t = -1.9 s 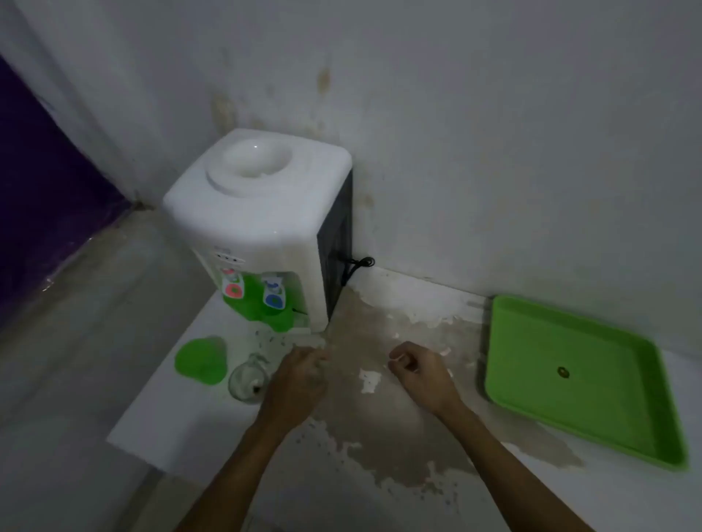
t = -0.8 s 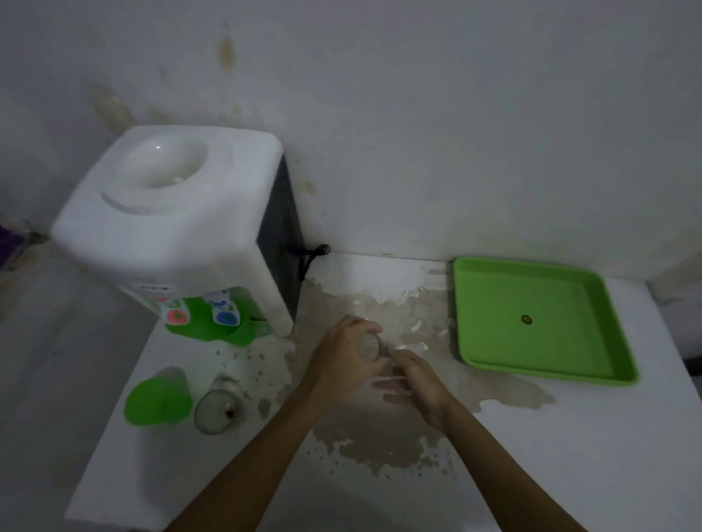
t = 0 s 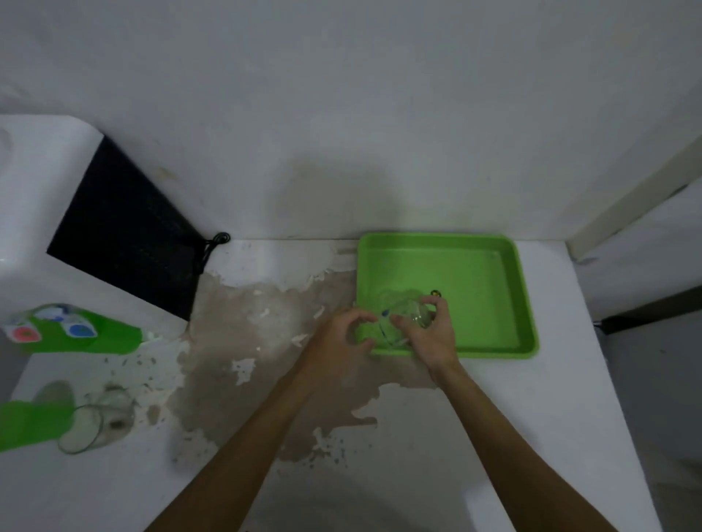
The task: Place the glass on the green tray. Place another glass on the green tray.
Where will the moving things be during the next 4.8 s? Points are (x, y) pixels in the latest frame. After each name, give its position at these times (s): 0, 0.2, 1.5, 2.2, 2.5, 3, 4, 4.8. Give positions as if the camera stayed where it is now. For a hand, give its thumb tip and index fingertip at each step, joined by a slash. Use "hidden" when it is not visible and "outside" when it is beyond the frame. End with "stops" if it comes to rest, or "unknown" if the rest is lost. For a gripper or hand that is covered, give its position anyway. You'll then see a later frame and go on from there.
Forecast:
clear glass mug with blue mark: (404, 315) (403, 311) (389, 318) stops
clear glass mug with brown mark: (97, 424) (97, 424) (97, 424) (102, 422) (157, 395) (342, 359) (438, 320) (442, 323)
left hand: (373, 343)/(377, 320) (372, 338)/(375, 319) (124, 423)/(114, 412) (101, 441)/(98, 412) (165, 412)/(156, 385) (342, 390)/(342, 348) (401, 337)/(401, 321) (331, 360)/(336, 349)
right hand: (391, 318)/(418, 303) (386, 327)/(409, 297) (192, 390)/(191, 391) (171, 392)/(172, 394) (226, 383)/(229, 386) (358, 349)/(327, 360) (419, 329)/(442, 303) (381, 339)/(381, 332)

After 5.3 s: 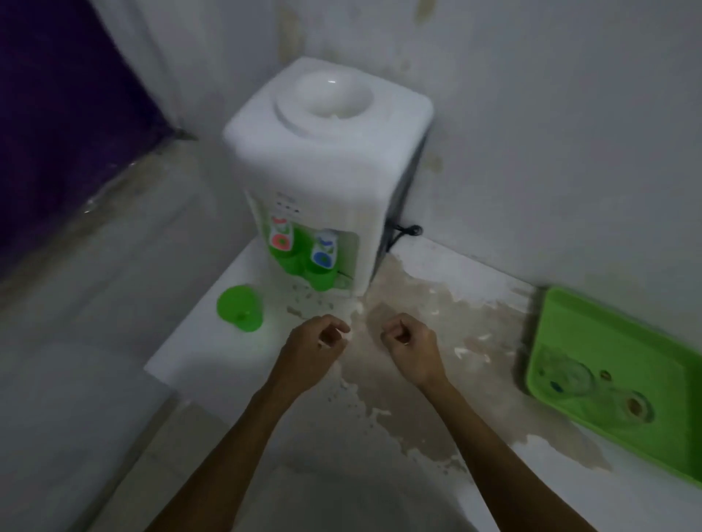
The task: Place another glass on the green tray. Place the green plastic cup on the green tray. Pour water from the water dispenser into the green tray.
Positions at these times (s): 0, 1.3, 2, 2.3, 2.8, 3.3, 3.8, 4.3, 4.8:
green plastic cup: (240, 307) (256, 319) (536, 389) (600, 433) (684, 428) (637, 422) (649, 427) (663, 429) (663, 429)
left hand: (343, 343)/(348, 334) (254, 337)/(286, 315) (540, 396)/(588, 392) (635, 453)/(676, 449) (664, 447)/(681, 438) (643, 426)/(655, 417) (602, 425)/(636, 424) (457, 384)/(471, 379) (344, 329)/(344, 310)
right hand: (389, 338)/(384, 336) (376, 340)/(372, 340) (572, 388)/(534, 385) (643, 431)/(613, 421) outside (656, 435)/(690, 428) (665, 436)/(683, 429) (509, 389)/(520, 393) (398, 327)/(398, 327)

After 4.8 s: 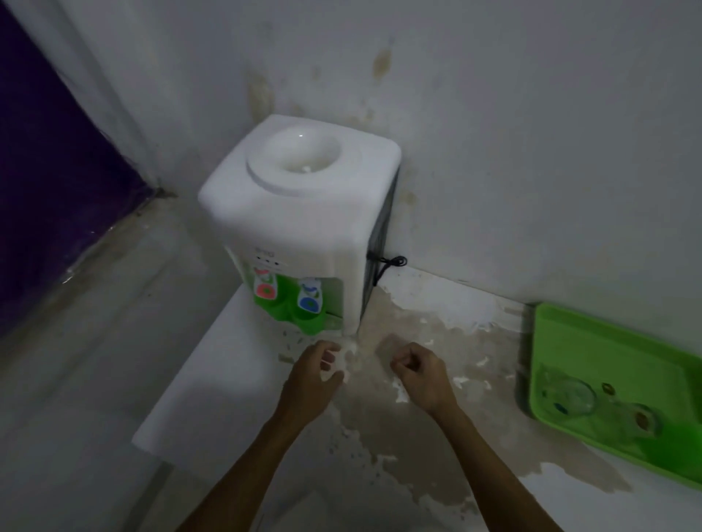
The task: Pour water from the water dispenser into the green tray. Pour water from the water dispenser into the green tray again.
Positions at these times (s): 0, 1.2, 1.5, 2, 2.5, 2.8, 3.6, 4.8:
green plastic cup: (310, 318) (319, 325) (346, 364) (499, 381) (623, 418) (647, 373) (596, 365) (590, 363)
left hand: (342, 375)/(340, 354) (333, 330)/(301, 302) (363, 380)/(335, 351) (526, 419)/(492, 365) (602, 459)/(593, 405) (600, 402)/(604, 382) (574, 367)/(580, 357) (320, 365)/(323, 357)
right hand: (396, 366)/(396, 367) (394, 360)/(395, 362) (414, 385)/(416, 387) (533, 395)/(502, 399) (666, 415)/(674, 408) (661, 372)/(701, 357) (596, 379)/(619, 345) (372, 348)/(374, 342)

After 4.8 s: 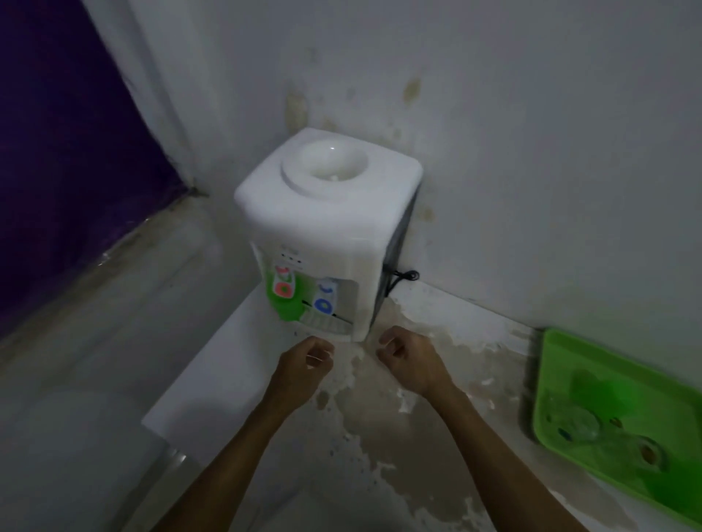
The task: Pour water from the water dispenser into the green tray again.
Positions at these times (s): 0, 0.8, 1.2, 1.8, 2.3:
green plastic cup: (286, 302) (282, 300) (281, 305) (373, 365) (552, 406)
left hand: (328, 363)/(332, 356) (299, 304)/(270, 281) (295, 313)/(271, 297) (386, 383)/(367, 346) (583, 449)/(559, 386)
right hand: (380, 352)/(382, 346) (327, 332)/(329, 328) (339, 339)/(341, 335) (411, 377)/(407, 380) (593, 409)/(558, 405)

